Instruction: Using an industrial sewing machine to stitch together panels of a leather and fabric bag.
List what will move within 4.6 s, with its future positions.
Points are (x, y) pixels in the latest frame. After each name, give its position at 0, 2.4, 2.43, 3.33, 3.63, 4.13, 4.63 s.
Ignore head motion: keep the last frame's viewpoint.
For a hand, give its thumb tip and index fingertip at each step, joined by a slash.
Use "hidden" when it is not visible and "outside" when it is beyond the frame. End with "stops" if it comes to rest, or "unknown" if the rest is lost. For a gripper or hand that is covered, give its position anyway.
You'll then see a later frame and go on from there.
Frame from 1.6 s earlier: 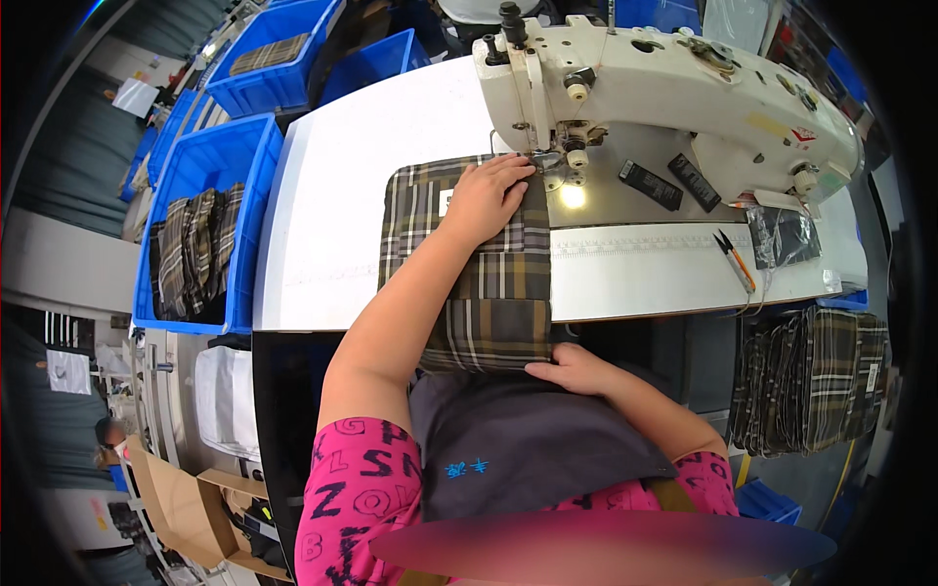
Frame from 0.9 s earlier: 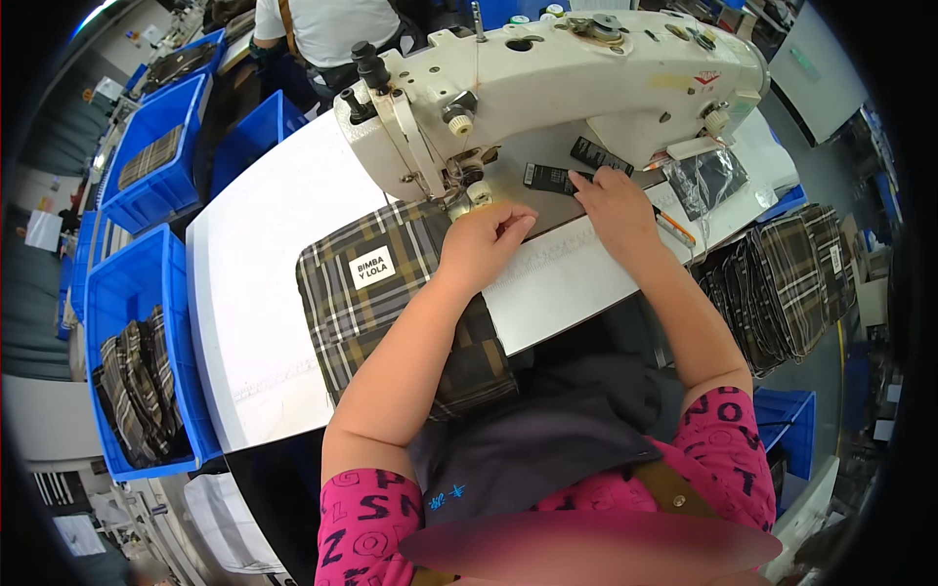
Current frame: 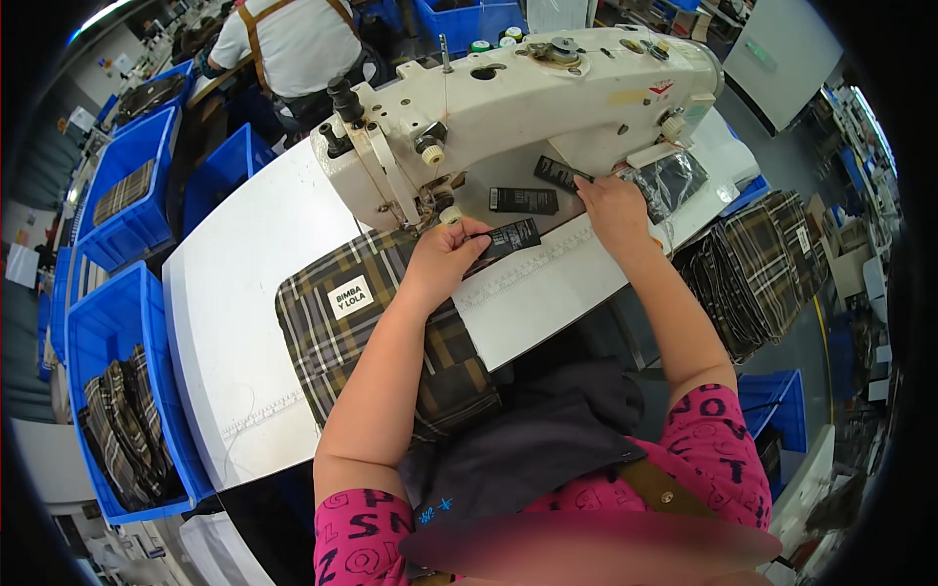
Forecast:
black printed care label: (507, 239) (486, 243) (486, 243) (400, 273) (403, 273) stops
left hand: (484, 241)/(490, 236) (476, 251)/(468, 237) (479, 252)/(470, 238) (393, 265)/(388, 270) (398, 265)/(390, 270) stops
right hand: (583, 191)/(579, 178) (512, 245)/(514, 233) (511, 246)/(514, 235) (452, 337)/(438, 315) (456, 346)/(431, 319) (466, 347)/(440, 304) (465, 345)/(439, 293)

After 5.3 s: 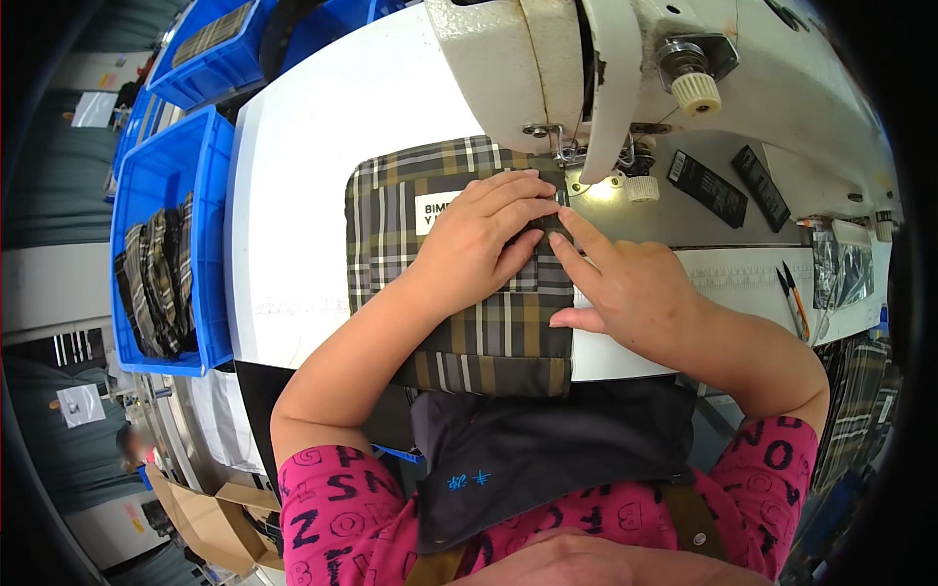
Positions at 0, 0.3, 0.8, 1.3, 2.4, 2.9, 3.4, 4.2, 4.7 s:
plaid bag panel with white logo patch: (462, 270) (462, 266) (464, 262) (463, 258) (462, 261) (461, 259) (464, 255) (434, 294) (439, 323)
black printed care label: (545, 214) (545, 206) (548, 192) (550, 183) (559, 183) (555, 177) (547, 155) (513, 136) (448, 177)
left hand: (533, 237)/(554, 208) (532, 225)/(552, 194) (539, 207)/(554, 180) (534, 202)/(547, 176) (534, 209)/(554, 188) (532, 210)/(553, 189) (529, 170)/(538, 151) (463, 104)/(456, 83) (406, 154)/(397, 134)
right hand: (566, 323)/(567, 244) (566, 311)/(568, 233) (568, 297)/(565, 214) (569, 273)/(574, 214) (600, 216)/(583, 194) (605, 226)/(575, 202) (605, 227)/(575, 198) (599, 252)/(571, 222) (573, 391)/(594, 361)

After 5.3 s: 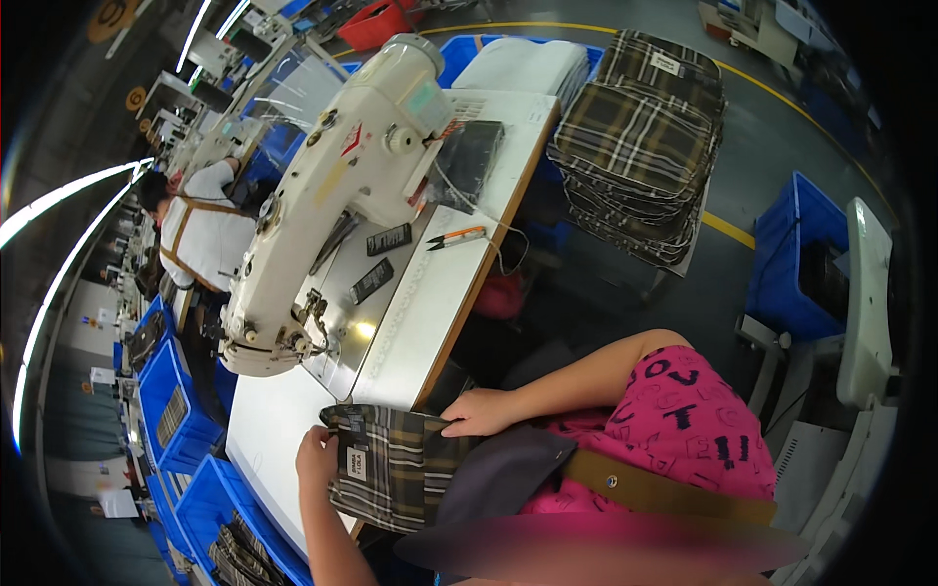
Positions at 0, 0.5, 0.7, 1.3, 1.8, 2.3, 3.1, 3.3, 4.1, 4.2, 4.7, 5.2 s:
plaid bag panel with white logo patch: (393, 463) (575, 91) (641, 107) (633, 106) (603, 144) stops
plaid bag panel with white strip: hidden hidden hidden hidden hidden (238, 582) (254, 530) (284, 506) (245, 538) (230, 512) (270, 544) (295, 540)
left hand: (330, 435)/(324, 432) (366, 149)/(336, 74) (454, 273)/(453, 217) (400, 362)/(394, 324) (290, 446)/(288, 437) (260, 584)/outside (302, 481)/(307, 480) (379, 463)/(382, 471) (429, 485)/(416, 463) (429, 465)/(378, 423) (300, 529)/(291, 519) (336, 497)/(312, 498)
right hand: (441, 436)/(456, 430) (664, 83)/(654, 84) (686, 112)/(688, 116) (703, 109)/(716, 105) (435, 291)/(414, 280) (398, 383)/(392, 381) (396, 389)/(389, 385) (390, 393)/(381, 391) (225, 454)/(213, 457) (177, 452)/(164, 447) (294, 396)/(286, 366) (396, 440)/(361, 430)

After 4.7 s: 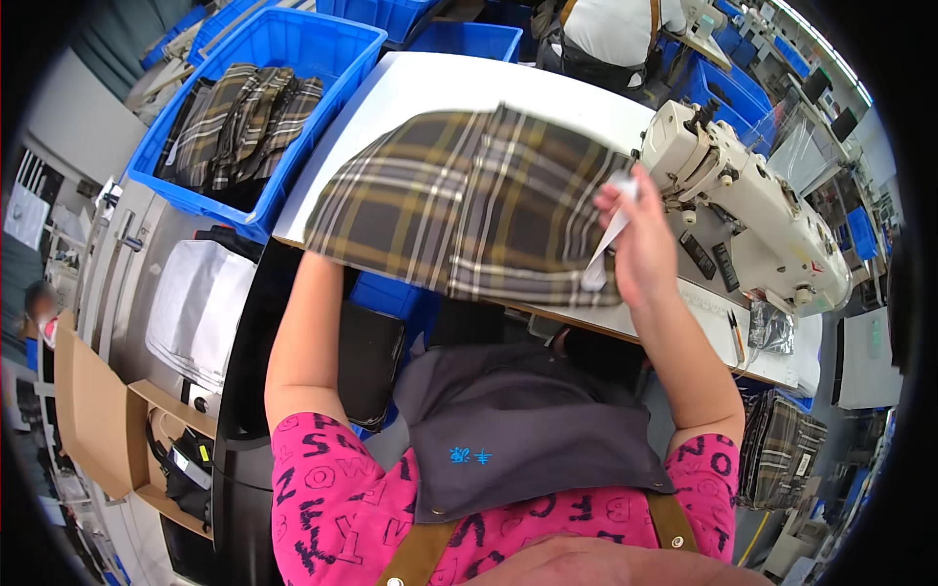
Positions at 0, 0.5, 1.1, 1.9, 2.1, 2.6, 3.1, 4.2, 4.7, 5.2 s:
plaid bag panel with white strip: (472, 208) (466, 238) (409, 268) (409, 268) (409, 268) (409, 268) (409, 268) (409, 268) (409, 268) (650, 262)
dark lining panel with white backing: hidden hidden (193, 316) (179, 290) (159, 254) (532, 240) (524, 230) (494, 63) (507, 211) (489, 220)
left hand: (349, 177)/(351, 158) (426, 220)/(403, 183) (272, 241)/(263, 231) (176, 262)/(169, 263) (163, 229)/(152, 230) (411, 93)/(434, 94) (470, 128)/(445, 112) outside (382, 169)/(335, 145) (584, 180)/(588, 172)
right hand: (623, 193)/(629, 169) (554, 297)/(554, 253) (583, 262)/(585, 233) (579, 262)/(580, 235) (585, 259)/(585, 234) (575, 238)/(587, 176) (560, 224)/(548, 205) (592, 197)/(571, 188) (596, 257)/(594, 247) (597, 272)/(591, 259)

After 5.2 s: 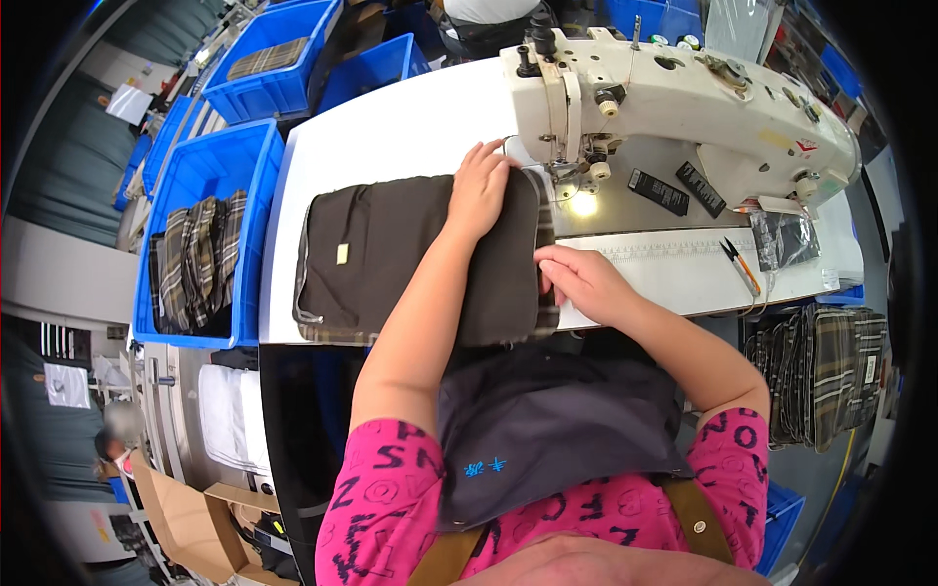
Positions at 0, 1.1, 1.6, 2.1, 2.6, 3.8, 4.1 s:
plaid bag panel with white strip: (545, 271) (550, 310) (546, 311) (554, 308) (553, 288) (533, 296) (411, 302)
dark lining panel with white backing: (422, 258) (441, 268) (441, 268) (447, 264) (451, 247) (451, 235) (449, 238)
left hand: (504, 168)/(507, 156) (514, 200)/(506, 199) (514, 201)/(507, 199) (529, 228)/(539, 204) (536, 212)/(544, 189) (556, 291)/(551, 225) (537, 325)/(546, 254)
right hand: (544, 269)/(537, 253) (542, 306)/(538, 269) (544, 308)/(541, 268) (555, 300)/(553, 264) (561, 280)/(559, 248) (565, 281)/(569, 254) (553, 322)/(553, 288)

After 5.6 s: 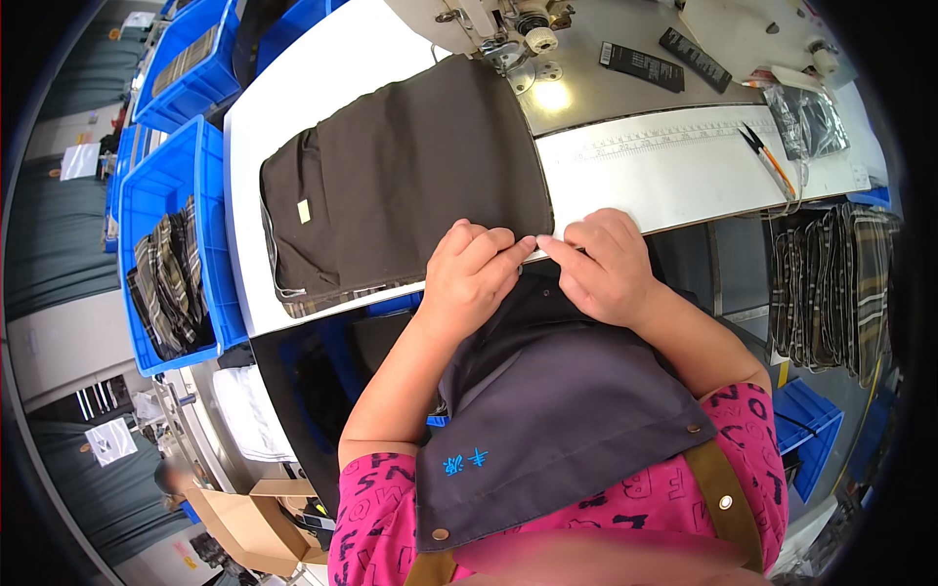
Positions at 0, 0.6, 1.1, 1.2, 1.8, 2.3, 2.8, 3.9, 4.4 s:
plaid bag panel with white strip: (337, 300) (341, 302) (327, 289) (325, 280) (318, 241) (312, 224) (301, 224) (477, 262) (532, 245)
dark lining panel with white backing: (407, 183) (401, 182) (390, 169) (389, 164) (376, 130) (366, 110) (366, 105) (390, 197) (414, 202)
left hand: (505, 255)/(531, 241) (524, 243)/(540, 209) (524, 230)/(535, 184) (523, 220)/(533, 175) (505, 158)/(512, 116) (493, 114)/(489, 84) (472, 120)/(494, 104) (505, 132)/(506, 93) (520, 132)/(510, 90)
right hand: (569, 263)/(543, 242) (575, 256)/(554, 231) (582, 242)/(550, 221) (583, 231)/(548, 209) (571, 168)/(535, 150) (551, 124)/(522, 104) (547, 130)/(516, 108) (547, 120)/(536, 105) (551, 116)/(542, 107)

